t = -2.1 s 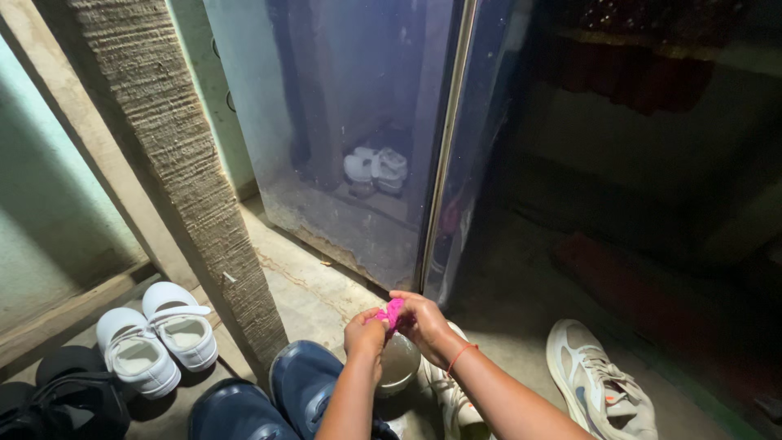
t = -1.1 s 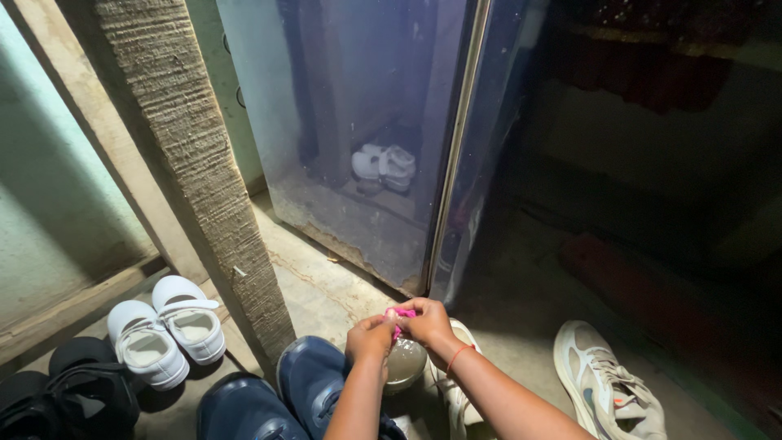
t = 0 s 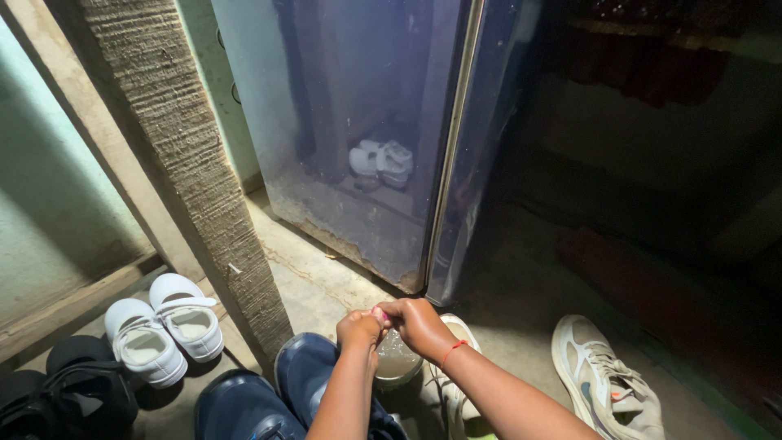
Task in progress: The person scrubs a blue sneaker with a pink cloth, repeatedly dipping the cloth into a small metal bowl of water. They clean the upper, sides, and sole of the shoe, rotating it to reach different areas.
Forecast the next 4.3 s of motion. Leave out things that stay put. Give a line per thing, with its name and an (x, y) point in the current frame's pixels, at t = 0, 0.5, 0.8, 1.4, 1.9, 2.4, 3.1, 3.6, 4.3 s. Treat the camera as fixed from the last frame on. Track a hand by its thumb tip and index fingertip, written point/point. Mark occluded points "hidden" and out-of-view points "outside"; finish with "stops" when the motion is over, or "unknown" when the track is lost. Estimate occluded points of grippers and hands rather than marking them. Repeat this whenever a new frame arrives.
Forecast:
pink cloth: (382, 317) (386, 313) (380, 314) (382, 303) (385, 304) (403, 304) (401, 310) (366, 381) (409, 396)
navy blue sneaker: (326, 390) (326, 390) (326, 390) (326, 390) (326, 390) (326, 390) (326, 390) (339, 418) (376, 428)
left hand: (381, 308)/(380, 314) (381, 302)/(383, 307) (368, 301)/(373, 306) (381, 304)/(378, 300) (385, 303)/(382, 298) (375, 299)/(388, 312) (393, 292)/(399, 315) (361, 299)/(361, 310) (328, 286)/(333, 290)
right hand: (384, 317)/(375, 313) (383, 315)/(376, 299) (383, 310)/(381, 296) (383, 304)/(378, 298) (385, 301)/(379, 298) (392, 300)/(392, 301) (400, 313)/(394, 306) (373, 434)/(357, 388) (419, 415)/(402, 402)

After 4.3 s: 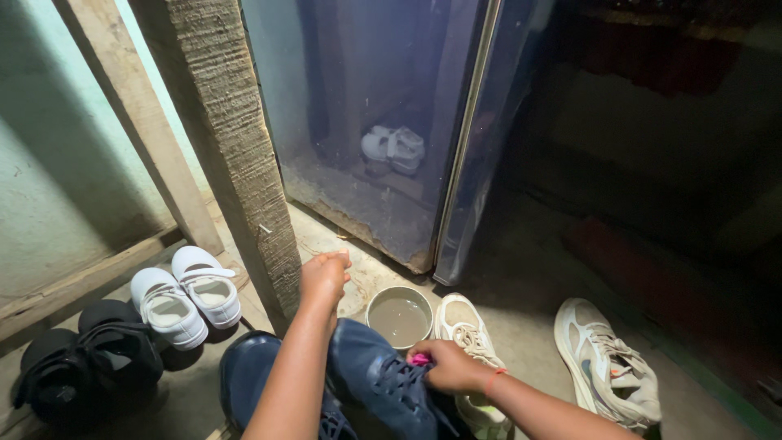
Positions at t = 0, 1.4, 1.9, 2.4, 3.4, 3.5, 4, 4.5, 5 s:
pink cloth: (419, 359) (473, 325) (452, 316) (454, 300) (406, 249) (402, 254) (410, 239) (448, 226) (434, 235)
navy blue sneaker: (389, 385) (437, 321) (416, 311) (406, 292) (392, 286) (388, 288) (404, 270) (419, 273) (416, 262)
left hand: (346, 253)/(350, 258) (450, 353)/(424, 380) (373, 311)/(398, 309) (386, 278)/(406, 277) (366, 237)/(418, 228) (360, 244)/(414, 232) (383, 244)/(412, 231) (412, 245)/(431, 241) (434, 259)/(443, 249)
right hand: (428, 376)/(412, 364) (462, 336)/(462, 319) (436, 331)/(434, 310) (436, 321)/(435, 293) (414, 240)/(403, 233) (412, 251)/(402, 242) (419, 237)/(412, 226) (454, 227)/(451, 212) (442, 238)/(439, 223)

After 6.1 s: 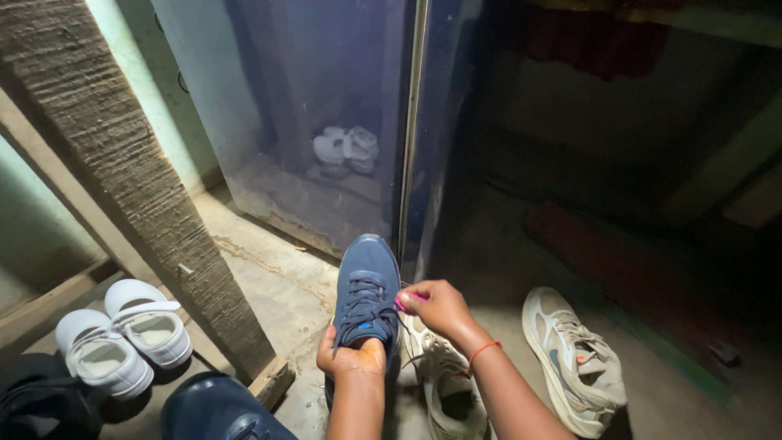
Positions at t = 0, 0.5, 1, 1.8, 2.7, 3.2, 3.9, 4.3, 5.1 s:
pink cloth: (404, 301) hidden hidden hidden (369, 303) (368, 303) (381, 339) (376, 312) (422, 342)
navy blue sneaker: (367, 315) (361, 309) (364, 328) (371, 364) (379, 366) (379, 366) (379, 366) (387, 377) (385, 373)
left hand: (330, 324)/(340, 298) (326, 316)/(337, 293) (331, 339)/(346, 322) (405, 321)/(437, 324) (364, 307)/(362, 295) (358, 309)/(364, 297) (374, 335)/(371, 326) (377, 342)/(365, 307) (400, 346)/(365, 327)
right hand: (402, 298)/(402, 299) (398, 341)/(404, 316) (397, 351)/(400, 332) (434, 354)/(435, 352) (370, 309)/(372, 292) (376, 305)/(367, 289) (391, 348)/(383, 329) (395, 324)/(376, 308) (442, 347)/(425, 338)

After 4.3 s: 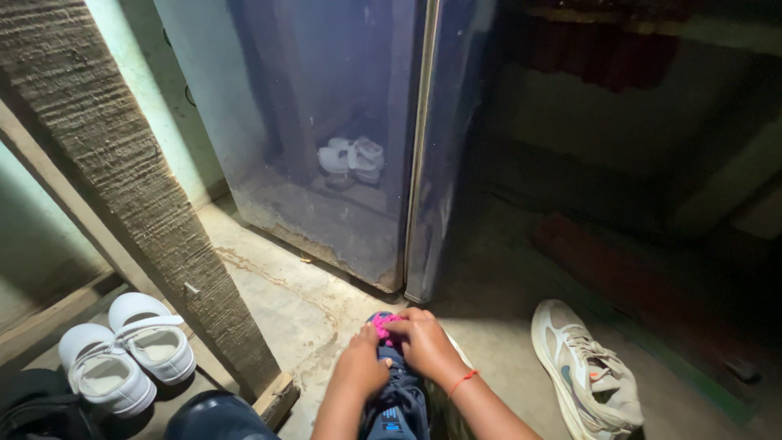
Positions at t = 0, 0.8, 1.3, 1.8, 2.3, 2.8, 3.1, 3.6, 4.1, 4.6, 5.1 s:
pink cloth: (385, 326) (432, 357) (424, 326) (413, 332) (414, 360) (406, 344) (417, 326) (432, 320) (405, 320) (448, 306) (447, 352)
navy blue sneaker: (396, 394) (394, 390) (399, 383) (407, 376) (406, 385) (405, 384) (407, 386) (408, 386) (407, 389) (408, 385) (407, 377)
left hand: (386, 357)/(373, 321) (409, 361)/(374, 342) (423, 418)/(409, 373) (397, 391)/(389, 345) (391, 384)/(391, 344) (392, 384)/(391, 346) (394, 383)/(391, 347) (389, 383)/(389, 346) (389, 383)/(390, 346) (390, 383)/(390, 346) (392, 375)/(391, 341)
right hand: (404, 339)/(385, 323) (452, 362)/(434, 353) (421, 324)/(427, 326) (422, 341)/(418, 322) (431, 367)/(417, 356) (418, 357)/(408, 347) (434, 331)/(421, 323) (434, 328)/(430, 317) (416, 332)/(408, 323) (450, 312)/(446, 298) (449, 355)/(447, 351)

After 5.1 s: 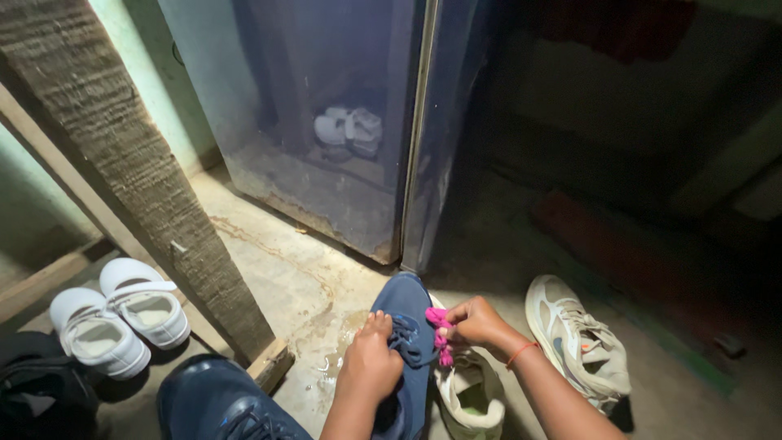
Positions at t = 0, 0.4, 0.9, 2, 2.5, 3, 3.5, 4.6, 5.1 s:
pink cloth: (440, 329) (399, 323) (400, 322) (402, 327) (405, 328) (401, 326) (396, 316) (387, 305) (388, 309)
navy blue sneaker: (400, 352) (402, 371) stops
left hand: (385, 350)/(384, 317) (399, 354)/(384, 324) (394, 351)/(383, 319) (407, 348)/(385, 322) (400, 342)/(386, 318) (400, 343)/(384, 321) (398, 342)/(382, 319) (401, 344)/(369, 305) (399, 345)/(384, 309)
right hand: (443, 331)/(440, 328) (404, 335)/(408, 331) (413, 333)/(409, 323) (415, 341)/(415, 328) (417, 345)/(416, 329) (406, 342)/(413, 328) (405, 330)/(408, 322) (397, 317)/(393, 303) (396, 317)/(395, 303)

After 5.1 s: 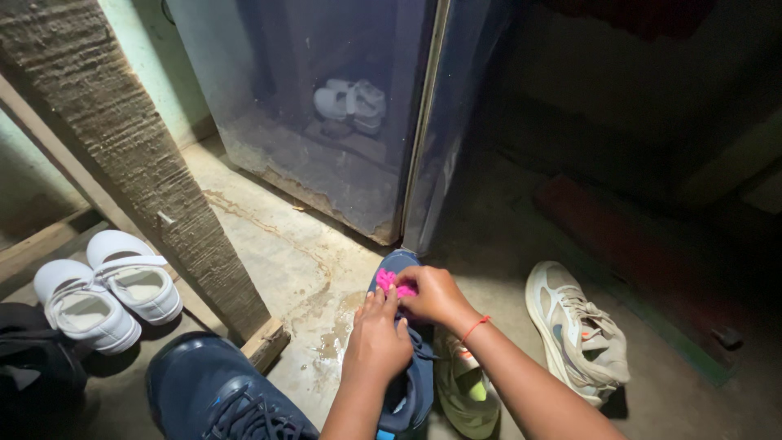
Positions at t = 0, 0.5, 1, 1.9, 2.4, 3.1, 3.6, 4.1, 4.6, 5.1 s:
pink cloth: (392, 285) (395, 291) (401, 297) (390, 288) (378, 270) (383, 258) (402, 300) (415, 308) (411, 309) (418, 329)
left hand: (403, 322)/(388, 285) (405, 322)/(393, 283) (404, 323)/(390, 288) (408, 324)/(373, 279) (408, 326)/(369, 280) (406, 325)/(372, 279) (403, 322)/(381, 283) (405, 320)/(393, 299) stops
right hand: (401, 293)/(400, 280) (404, 299)/(401, 284) (409, 301)/(406, 284) (403, 290)/(394, 278) (395, 281)/(381, 266) (401, 264)/(383, 250) (414, 310)/(408, 299) (425, 323)/(424, 306) (429, 323)/(421, 311) (410, 342)/(421, 335)

